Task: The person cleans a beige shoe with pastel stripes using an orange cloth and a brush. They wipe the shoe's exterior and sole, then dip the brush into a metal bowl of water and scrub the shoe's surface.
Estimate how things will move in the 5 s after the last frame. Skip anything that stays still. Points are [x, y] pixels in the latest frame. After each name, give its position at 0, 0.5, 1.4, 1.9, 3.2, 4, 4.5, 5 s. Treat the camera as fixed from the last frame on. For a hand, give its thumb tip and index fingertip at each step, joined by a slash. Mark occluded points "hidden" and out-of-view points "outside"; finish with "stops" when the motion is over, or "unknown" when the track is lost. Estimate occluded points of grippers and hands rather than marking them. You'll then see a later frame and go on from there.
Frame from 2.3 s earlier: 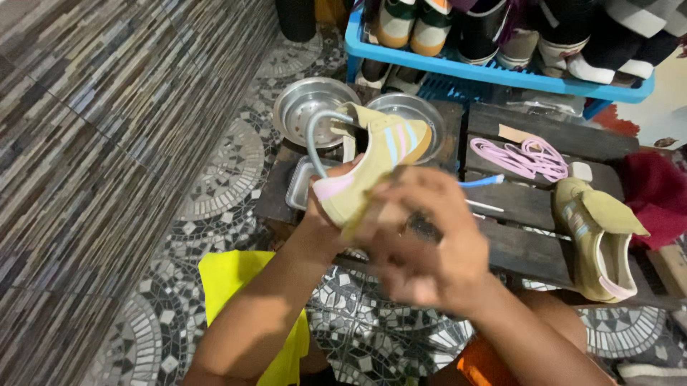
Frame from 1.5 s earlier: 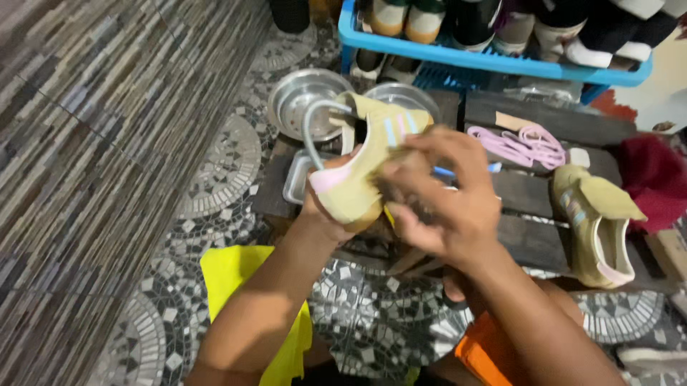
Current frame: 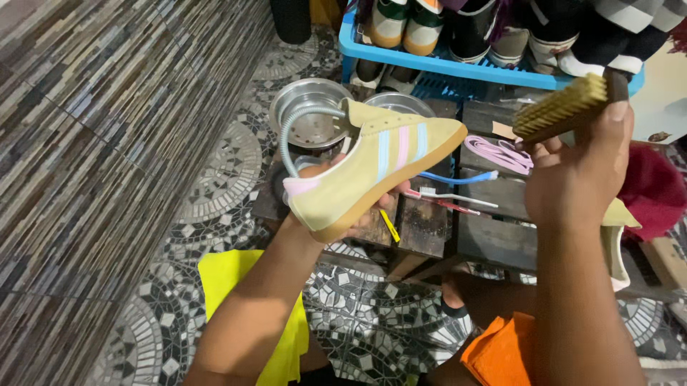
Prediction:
beige shoe with pastel stripes: [376, 169] [340, 152] [339, 150] [337, 146] [441, 221] [423, 217] [373, 172] [385, 158]
wooden scrub brush: [569, 107] [479, 160] [419, 215] hidden hidden hidden hidden [445, 221]
orange cloth: [505, 352] [505, 352] [505, 352] [505, 352] [491, 333] [479, 268] [427, 184] [377, 211]
left hand: [341, 155]/[405, 189] [310, 138]/[378, 156] [304, 144]/[370, 158] [307, 135]/[375, 141] [408, 222]/[455, 222] [385, 224]/[416, 209] [352, 174]/[377, 172] [365, 185]/[380, 185]
right hand: [618, 109]/[597, 89] [474, 172]/[479, 150] [419, 230]/[432, 208] [396, 214]/[408, 180] [499, 327]/[517, 267] [473, 277]/[492, 246] [427, 197]/[424, 201] [344, 267]/[344, 231]

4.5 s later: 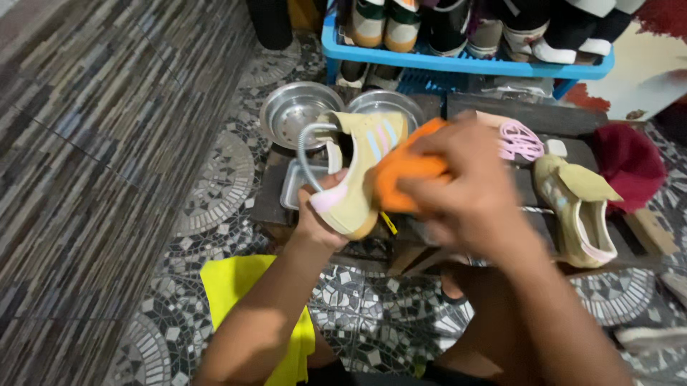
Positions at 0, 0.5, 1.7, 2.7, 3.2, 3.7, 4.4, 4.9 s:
beige shoe with pastel stripes: [363, 169] [373, 155] [435, 169] [366, 172] [394, 188] [376, 185] [395, 184] [386, 221]
orange cloth: [410, 172] [367, 206] [498, 157] [410, 190] [445, 167] [426, 188] [463, 158] [418, 174]
left hand: [342, 173]/[367, 170] [356, 182]/[371, 181] [410, 241]/[391, 152] [389, 228]/[351, 160] [409, 233]/[363, 170] [395, 225]/[365, 160] [408, 225]/[379, 157] [373, 176]/[365, 133]
right hand: [413, 186]/[412, 191] [341, 261]/[339, 226] [481, 145]/[509, 139] [406, 220]/[409, 181] [439, 168]/[447, 142] [415, 201]/[415, 160] [466, 128]/[468, 114] [402, 191]/[392, 155]

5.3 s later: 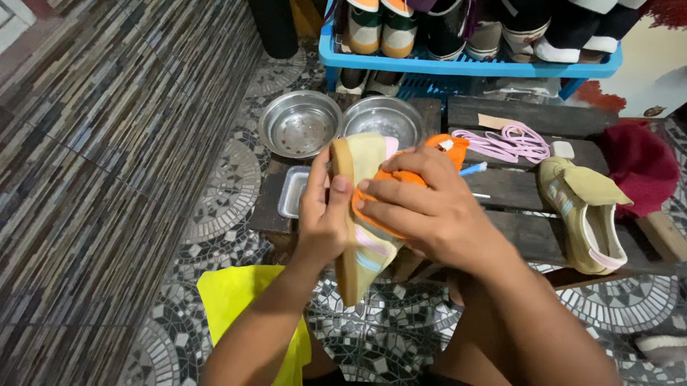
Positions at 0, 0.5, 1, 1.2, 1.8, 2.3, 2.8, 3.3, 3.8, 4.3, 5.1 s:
beige shoe with pastel stripes: [363, 220] [369, 220] [359, 240] [350, 259] [355, 249] [374, 253] [349, 244] [341, 249] [351, 212] [352, 253] [349, 271]
orange cloth: [406, 188] [449, 154] [463, 137] [399, 182] [460, 166] [434, 165] [428, 220] [425, 226] [476, 153] [437, 142] [422, 173]
left hand: [343, 179]/[339, 142] [351, 178]/[349, 144] [364, 182]/[378, 168] [362, 184]/[382, 174] [363, 186]/[385, 177] [359, 220]/[394, 181] [327, 217]/[371, 181] [332, 193]/[389, 196] [326, 169]/[319, 126] [360, 186]/[375, 156] [369, 188]/[388, 167]
right hand: [376, 216]/[364, 200] [392, 178]/[399, 177] [432, 159]/[426, 155] [381, 228]/[379, 210] [463, 157]/[471, 136] [455, 150]/[449, 152] [442, 223]/[427, 195] [443, 222]/[414, 187] [495, 168]/[494, 137] [392, 172]/[402, 177] [378, 210]/[385, 217]

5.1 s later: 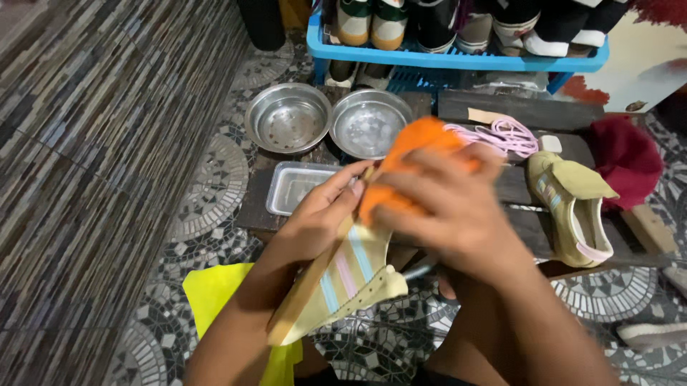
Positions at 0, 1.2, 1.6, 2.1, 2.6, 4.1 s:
beige shoe with pastel stripes: [341, 268] [346, 263] [362, 248] [363, 252] [345, 262] [352, 251]
orange cloth: [416, 166] [413, 161] [455, 128] [443, 130] [420, 167] [404, 168]
left hand: [361, 182]/[381, 161] [365, 184]/[380, 158] [355, 214]/[376, 170] [372, 198]/[387, 170] [359, 182]/[379, 160] [355, 175]/[370, 150]
right hand: [371, 205]/[378, 212] [393, 189]/[384, 201] [466, 137]/[438, 142] [430, 150]/[416, 165] [402, 223]/[386, 205] [397, 171]/[384, 171]

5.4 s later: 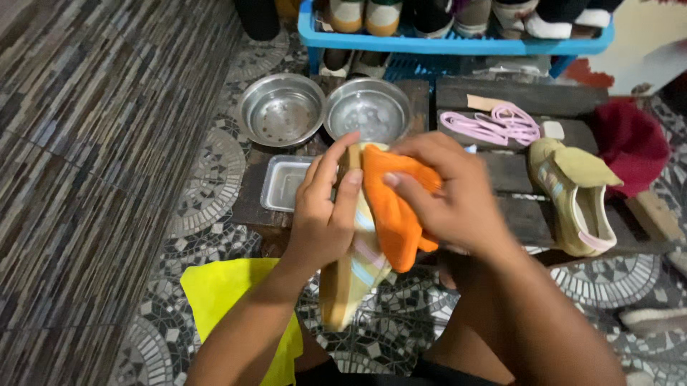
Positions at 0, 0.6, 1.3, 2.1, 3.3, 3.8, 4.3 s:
beige shoe with pastel stripes: [356, 241] [354, 251] [355, 209] [352, 248] [350, 213] [353, 210] [373, 209]
orange cloth: [399, 204] [373, 194] [434, 134] [377, 193] [381, 174] [388, 166] [429, 180]
left hand: [353, 173]/[357, 136] [346, 176]/[340, 135] [343, 168]/[325, 131] [342, 180]/[338, 138] [359, 184]/[354, 144] [371, 179]/[364, 143] [384, 191]/[371, 145]
right hand: [387, 177]/[391, 158] [379, 169]/[390, 152] [444, 125]/[440, 120] [364, 184]/[379, 153] [371, 151]/[390, 134] [381, 137]/[401, 130] [432, 142]/[427, 133]

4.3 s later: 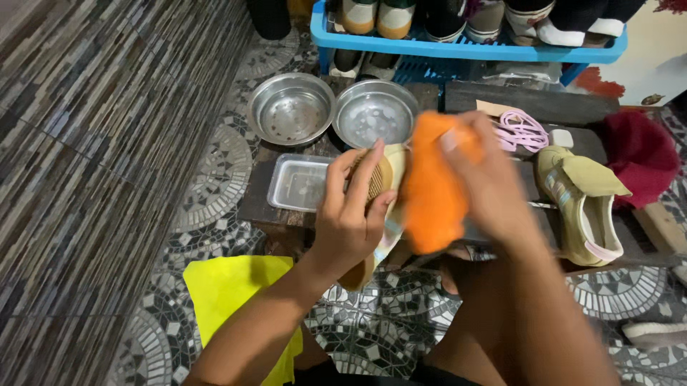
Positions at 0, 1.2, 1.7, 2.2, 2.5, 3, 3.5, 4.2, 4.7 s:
beige shoe with pastel stripes: [381, 209] [375, 174] [349, 187] [337, 184] [324, 174] [313, 172] [333, 168] [329, 126] [399, 147]
orange cloth: [438, 182] [422, 167] [485, 158] [461, 163] [426, 183] [473, 325] [482, 336] stops
left hand: [392, 192]/[381, 146] [393, 201]/[373, 190] [311, 160]/[284, 132] [289, 148]/[270, 130] [269, 144]/[251, 127] [255, 146]/[231, 124] [289, 151]/[242, 130] [258, 174]/[236, 128] [321, 163]/[363, 149]
right hand: [442, 145]/[437, 136] [416, 129]/[423, 136] [500, 122]/[502, 110] [474, 136]/[470, 106] [470, 163]/[463, 125] [509, 276]/[490, 274] [465, 293]/[487, 214] [384, 151]/[381, 89] [449, 150]/[464, 84]

